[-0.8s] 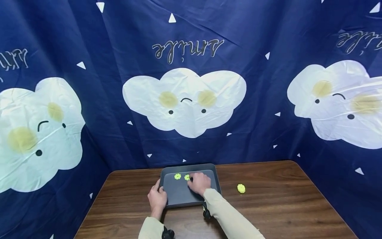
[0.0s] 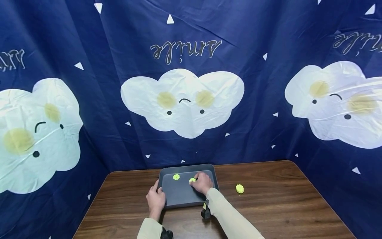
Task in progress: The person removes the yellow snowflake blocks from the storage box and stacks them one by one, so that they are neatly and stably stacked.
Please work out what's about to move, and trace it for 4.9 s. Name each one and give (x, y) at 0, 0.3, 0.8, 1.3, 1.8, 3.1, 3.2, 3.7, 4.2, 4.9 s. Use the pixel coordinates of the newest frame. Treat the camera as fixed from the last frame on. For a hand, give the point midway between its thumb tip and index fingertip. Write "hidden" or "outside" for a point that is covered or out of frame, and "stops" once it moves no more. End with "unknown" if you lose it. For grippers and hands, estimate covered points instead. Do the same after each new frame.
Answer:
yellow snowflake block: (192, 181) (193, 180) (196, 178) (209, 169) (232, 168) (240, 187) stops
right hand: (187, 182) (189, 182) (192, 178) (205, 168) (227, 165) (237, 186) (238, 186) (237, 187) (237, 187) (236, 183)

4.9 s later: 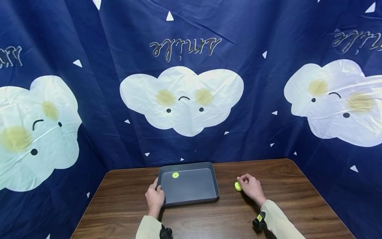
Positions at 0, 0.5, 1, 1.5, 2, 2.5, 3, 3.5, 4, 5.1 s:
yellow snowflake block: (175, 175) (175, 175) (175, 175) (178, 177) (191, 177) (191, 178) (191, 179) (193, 179) (198, 173) (237, 181)
right hand: (235, 181) (213, 169) (179, 174) (175, 183) (188, 180) (185, 181) (186, 181) (188, 181) (195, 172) (234, 180)

